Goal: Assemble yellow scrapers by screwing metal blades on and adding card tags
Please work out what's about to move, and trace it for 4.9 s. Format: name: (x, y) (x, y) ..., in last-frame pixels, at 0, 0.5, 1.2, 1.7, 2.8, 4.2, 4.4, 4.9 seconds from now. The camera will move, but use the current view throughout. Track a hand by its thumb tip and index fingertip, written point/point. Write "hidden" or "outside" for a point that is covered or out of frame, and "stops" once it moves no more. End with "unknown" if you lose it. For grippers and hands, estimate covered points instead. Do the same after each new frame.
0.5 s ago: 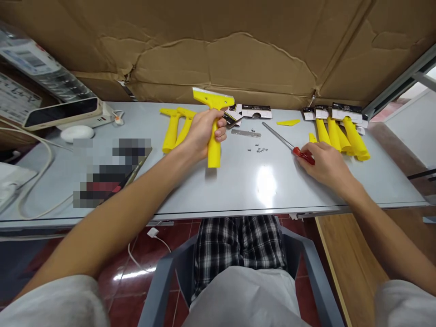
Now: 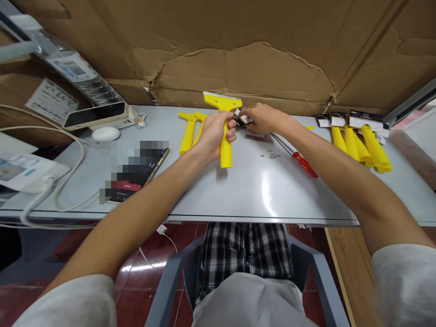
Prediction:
yellow scraper with metal blade: (225, 125) (227, 128) (227, 127) (228, 129) (240, 137) (249, 155) (247, 157) (249, 152)
red-handled screwdriver: (294, 153) (294, 153) (294, 153) (290, 152) (315, 147) stops
left hand: (238, 111)/(234, 111) (238, 117)/(236, 113) (240, 117)/(235, 114) (241, 118)/(238, 113) (243, 114)/(253, 125) (267, 141)/(263, 151) (267, 146)/(263, 155) (268, 149)/(259, 155)
right hand: (247, 127)/(242, 115) (274, 126)/(272, 118) (261, 140)/(268, 137) (279, 141)/(275, 135) (280, 156)/(273, 156) (291, 144)/(285, 145) (289, 144)/(285, 144) (288, 140)/(286, 142)

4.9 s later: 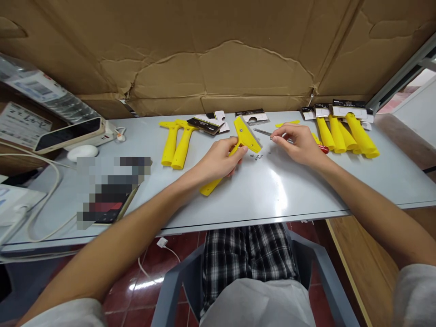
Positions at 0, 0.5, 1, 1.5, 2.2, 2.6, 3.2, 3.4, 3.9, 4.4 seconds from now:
yellow scraper with metal blade: (232, 154) (232, 151) (232, 155) (229, 150) (229, 150) (229, 151) (218, 137) (214, 140) (217, 145) (222, 144)
left hand: (252, 149)/(243, 156) (250, 147)/(242, 155) (249, 148)/(243, 156) (244, 141)/(238, 148) (245, 142)/(238, 150) (245, 143)/(237, 151) (236, 127)/(230, 135) (229, 124)/(224, 136) (235, 131)/(226, 145) (234, 142)/(231, 130)
right hand: (272, 138)/(271, 140) (245, 130)/(247, 132) (249, 134)/(251, 135) (252, 137)/(251, 136) (252, 139)/(252, 138) (251, 140)/(252, 140) (262, 123)/(267, 119) (273, 121)/(275, 118) (277, 126)/(276, 123) (278, 120)/(277, 118)

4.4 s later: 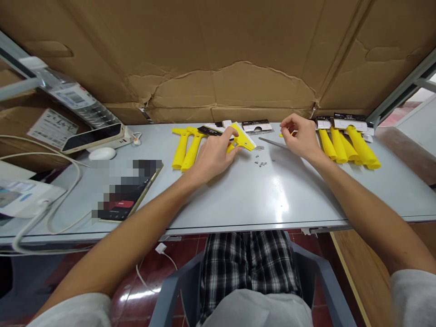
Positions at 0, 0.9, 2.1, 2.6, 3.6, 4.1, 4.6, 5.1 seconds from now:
yellow scraper with metal blade: (229, 151) (231, 151) (231, 148) (231, 148) (231, 147) (238, 160) (242, 171) (245, 174)
left hand: (240, 149)/(238, 138) (241, 146)/(247, 141) (240, 146)/(245, 141) (243, 131)/(238, 127) (244, 131)/(231, 129) (251, 144)/(243, 139) (262, 154)/(251, 150) (265, 157)/(253, 154)
right hand: (282, 130)/(281, 128) (277, 145)/(273, 142) (262, 157)/(257, 158) (268, 153)/(262, 156) (275, 147)/(267, 141) (261, 149)/(261, 146) (261, 144)/(262, 143) (256, 149)/(258, 148)

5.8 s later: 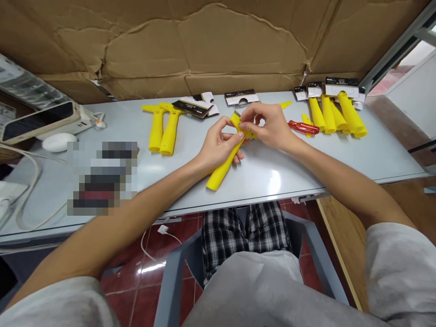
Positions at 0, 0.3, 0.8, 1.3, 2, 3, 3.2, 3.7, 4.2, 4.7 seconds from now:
yellow scraper with metal blade: (230, 152) (231, 151) (232, 152) (230, 152) (230, 151) (220, 133) (219, 132) (220, 136) (220, 135) (222, 140)
red-handled screwdriver: (288, 124) (288, 124) (288, 124) (288, 124) (288, 124) (288, 124) (288, 124) (288, 124) (292, 125) (296, 58)
left hand: (250, 133)/(237, 129) (251, 132)/(236, 129) (253, 133)/(237, 129) (254, 133)/(238, 130) (250, 132)/(238, 128) (232, 109)/(221, 110) (230, 107)/(221, 107) (233, 110)/(223, 107) (229, 111)/(223, 107) (230, 116)/(222, 114)
right hand: (240, 125)/(241, 123) (241, 124)/(240, 126) (239, 125)/(236, 123) (236, 129)/(238, 109) (235, 123)/(242, 112) (287, 132)/(292, 119) (313, 105)/(323, 95) (316, 109)/(328, 100) (300, 126)/(301, 124) (309, 70)/(328, 62)

